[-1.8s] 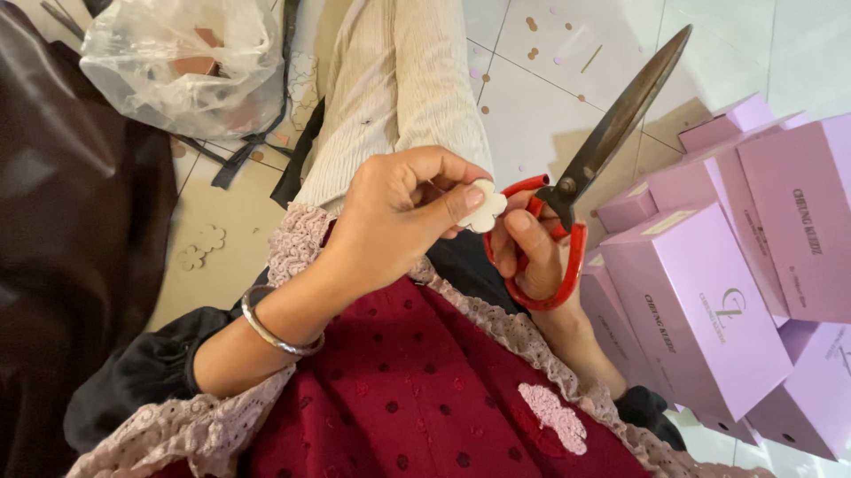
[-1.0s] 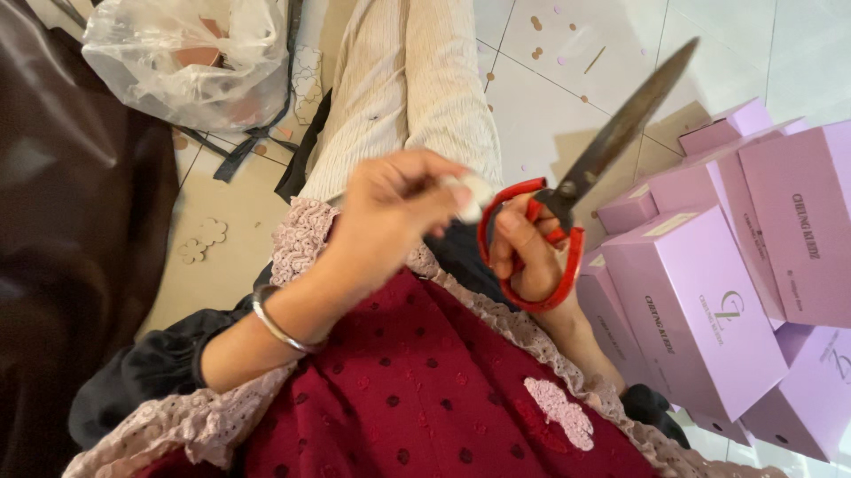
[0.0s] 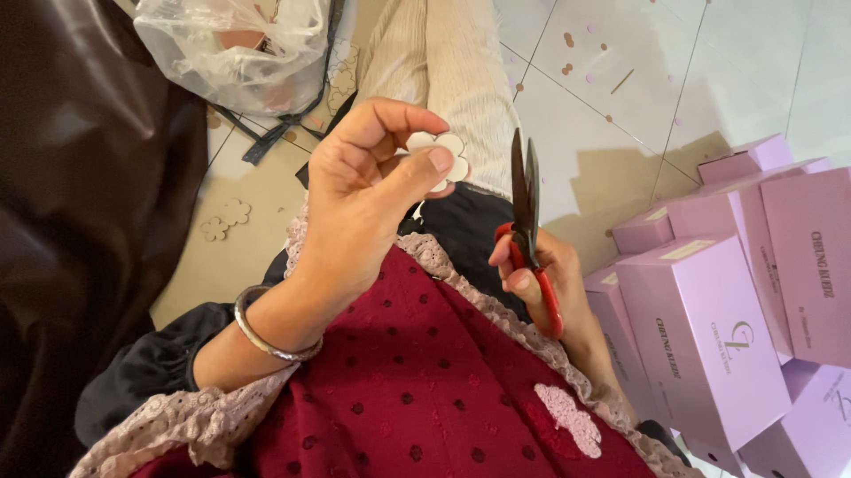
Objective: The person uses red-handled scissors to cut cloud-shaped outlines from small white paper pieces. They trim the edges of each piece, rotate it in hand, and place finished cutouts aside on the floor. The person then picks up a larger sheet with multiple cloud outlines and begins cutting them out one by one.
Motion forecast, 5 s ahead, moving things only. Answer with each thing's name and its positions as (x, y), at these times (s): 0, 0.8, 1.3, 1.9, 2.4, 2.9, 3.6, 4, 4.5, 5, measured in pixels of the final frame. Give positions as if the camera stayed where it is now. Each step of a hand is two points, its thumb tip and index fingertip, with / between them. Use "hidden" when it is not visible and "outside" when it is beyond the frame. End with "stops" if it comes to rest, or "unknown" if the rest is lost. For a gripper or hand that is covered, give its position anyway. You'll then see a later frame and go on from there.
red-handled scissors: (525, 239) (509, 247) (512, 255) (517, 258) (514, 263) (516, 266) (520, 267) stops
small white flower-shaped cutout: (437, 159) (426, 160) (429, 159) (429, 163) (434, 170) (436, 178) (439, 185) (445, 196) (449, 197) (459, 197)
left hand: (442, 152)/(440, 126) (435, 163)/(438, 129) (440, 170)/(436, 119) (445, 171)/(438, 118) (449, 182)/(443, 125) (452, 191)/(447, 123) (453, 198)/(456, 143) (453, 191)/(451, 166) (450, 190)/(443, 171) (455, 193)/(454, 170)
right hand: (515, 278)/(500, 260) (482, 279)/(492, 261) (485, 291)/(505, 274) (491, 302)/(502, 273) (490, 312)/(504, 279) (492, 314)/(508, 286) (499, 315)/(516, 286) (498, 319)/(510, 280) (498, 316)/(510, 273) (500, 319)/(516, 273)

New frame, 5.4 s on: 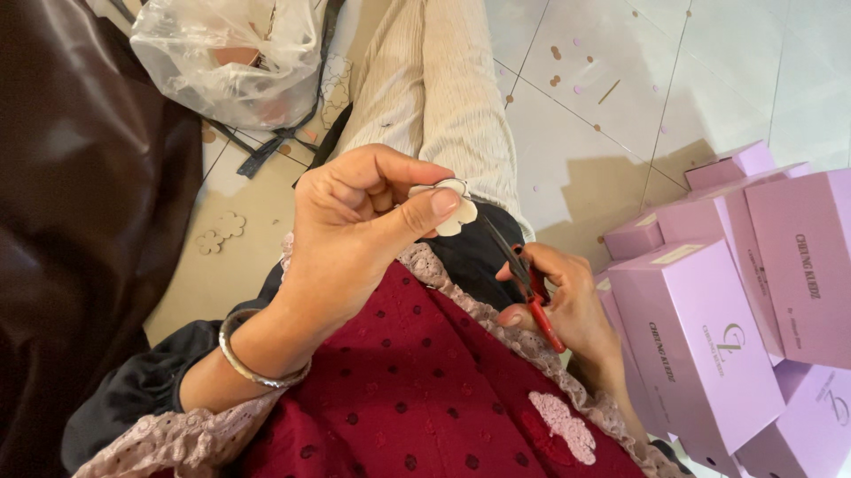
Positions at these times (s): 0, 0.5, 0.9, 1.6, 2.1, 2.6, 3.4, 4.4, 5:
red-handled scissors: (519, 271) (520, 272) (515, 272) (500, 267) (502, 271) (500, 274) (512, 278) (515, 276) (516, 270)
small white flower-shaped cutout: (445, 206) (447, 214) (450, 213) (463, 203) (469, 218) (476, 226) (461, 231) (460, 239) (456, 232)
left hand: (441, 197)/(443, 179) (451, 206)/(447, 187) (450, 209)/(448, 188) (456, 204)/(450, 186) (460, 209)/(458, 193) (464, 215)/(464, 202) (455, 215)/(459, 199) (461, 221)/(459, 215) (457, 218)/(459, 211)
right hand: (492, 328)/(510, 277) (493, 326)/(510, 260) (484, 311)/(505, 275) (478, 300)/(486, 283) (494, 313)/(485, 290) (498, 323)/(492, 297) (529, 339)/(489, 290) (519, 333)/(519, 300) (531, 330)/(510, 295)

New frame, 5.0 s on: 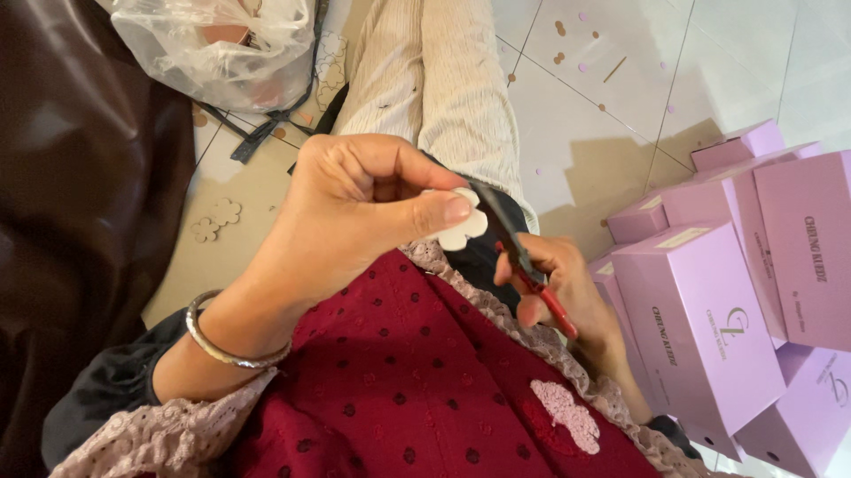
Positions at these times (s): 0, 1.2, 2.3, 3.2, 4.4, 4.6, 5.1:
red-handled scissors: (519, 258) (547, 216) (514, 247) (528, 217) (574, 181) stops
small white flower-shaped cutout: (456, 219) (477, 199) (482, 224) (469, 190) (493, 202) (489, 195) (486, 198)
left hand: (457, 204)/(460, 197) (474, 193)/(480, 182) (478, 210)/(480, 204) (458, 192)/(467, 166) (437, 175)/(460, 149) (458, 189)/(469, 164) (466, 210)/(473, 170)
right hand: (534, 319)/(513, 282) (536, 269)/(494, 233) (528, 311)/(500, 279) (541, 275)/(491, 249) (524, 206)/(512, 210) (519, 202)/(504, 208) (512, 204)/(500, 209)

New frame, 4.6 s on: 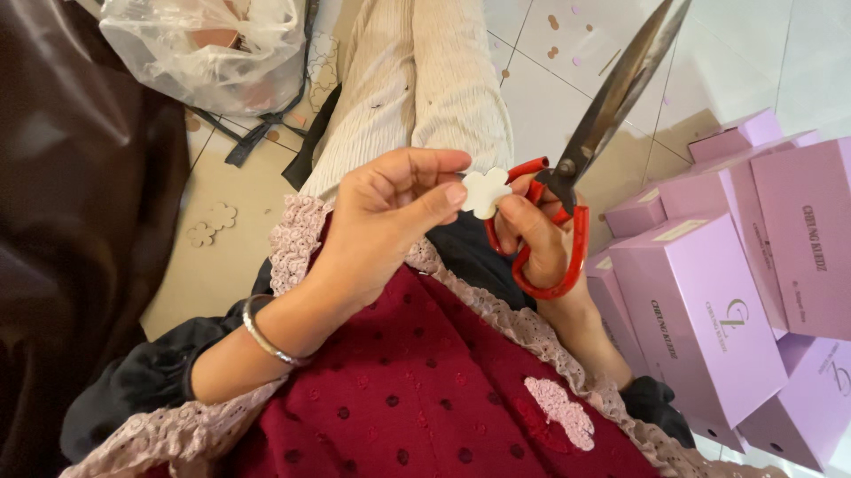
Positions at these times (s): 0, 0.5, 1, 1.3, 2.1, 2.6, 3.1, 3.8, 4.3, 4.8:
red-handled scissors: (566, 171) (565, 176) (537, 164) (534, 165) (540, 154) (542, 152) (540, 150) (540, 151) (538, 153) (533, 156)
small white flower-shaped cutout: (484, 193) (481, 196) (450, 188) hidden hidden hidden hidden hidden hidden hidden
left hand: (452, 188)/(463, 162) (461, 209)/(467, 169) (416, 218)/(434, 221) (246, 94)/(235, 86) (181, 202)/(180, 188) (173, 209)/(178, 185) (212, 231)/(200, 217) (200, 204)/(186, 187) (226, 217)/(222, 194) (274, 72)/(274, 61)
right hand: (515, 198)/(500, 205) (508, 201)/(496, 206) (503, 187)/(494, 194) (505, 176)/(497, 190) (520, 167)/(508, 181) (521, 166)/(510, 180) (520, 165)/(509, 179) (521, 165)/(511, 179) (517, 168)/(506, 181) (511, 172)/(500, 184)

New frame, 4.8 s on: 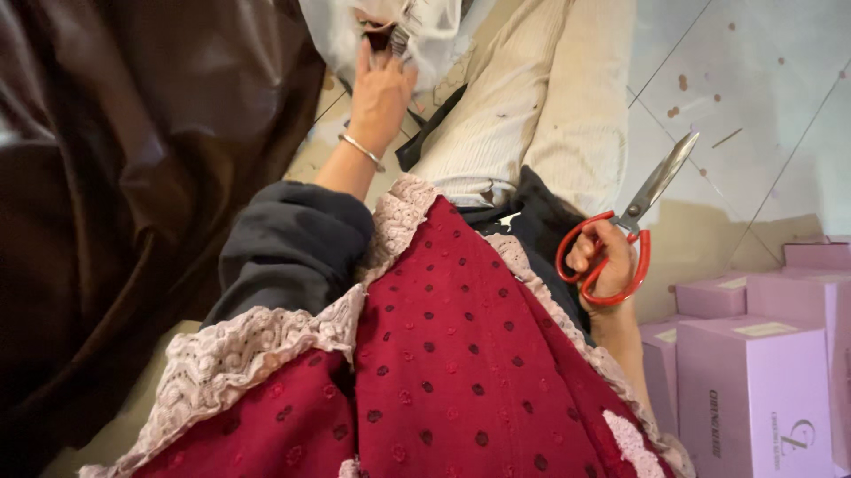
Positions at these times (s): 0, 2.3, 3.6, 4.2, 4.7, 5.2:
red-handled scissors: (632, 215) (604, 293) (584, 303) (643, 273) (677, 261) (702, 255)
white sheet with flower outlines: hidden hidden hidden (582, 86) (547, 202) (601, 193)
translucent plastic bag of pieces: (383, 33) (355, 49) (352, 21) stops
left hand: (416, 68)/(418, 57) (482, 29)/(499, 27) (449, 81)/(436, 59) (553, 114)/(548, 85) (525, 213)/(535, 174) (599, 244)/(604, 227)
right hand: (604, 223)/(588, 231) (583, 286)/(600, 291) (587, 297)/(591, 302) (615, 277)/(609, 283) (640, 274)/(637, 267) (611, 260)/(637, 249)

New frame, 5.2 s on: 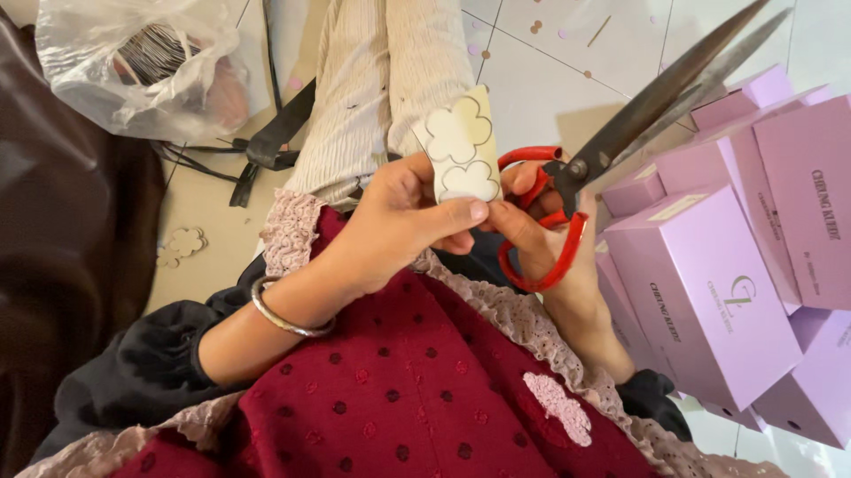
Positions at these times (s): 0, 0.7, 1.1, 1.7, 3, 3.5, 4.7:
red-handled scissors: (576, 171) (493, 216) (495, 223) (496, 222) (495, 233) (501, 239) (515, 245)
white sheet with flower outlines: (460, 149) (418, 137) (424, 150) (422, 149) (418, 133) (427, 134) (464, 165)
left hand: (473, 201)/(477, 181) (467, 178)/(467, 174) (470, 190)/(470, 188) (464, 183)/(464, 182) (457, 186)/(454, 178) (457, 192)/(452, 183) (451, 203)/(424, 193)
right hand: (497, 209)/(520, 188) (471, 270)/(463, 221) (489, 278)/(464, 227) (500, 283)/(473, 257) (502, 297)/(484, 265) (513, 302)/(495, 268) (528, 307)/(517, 256)

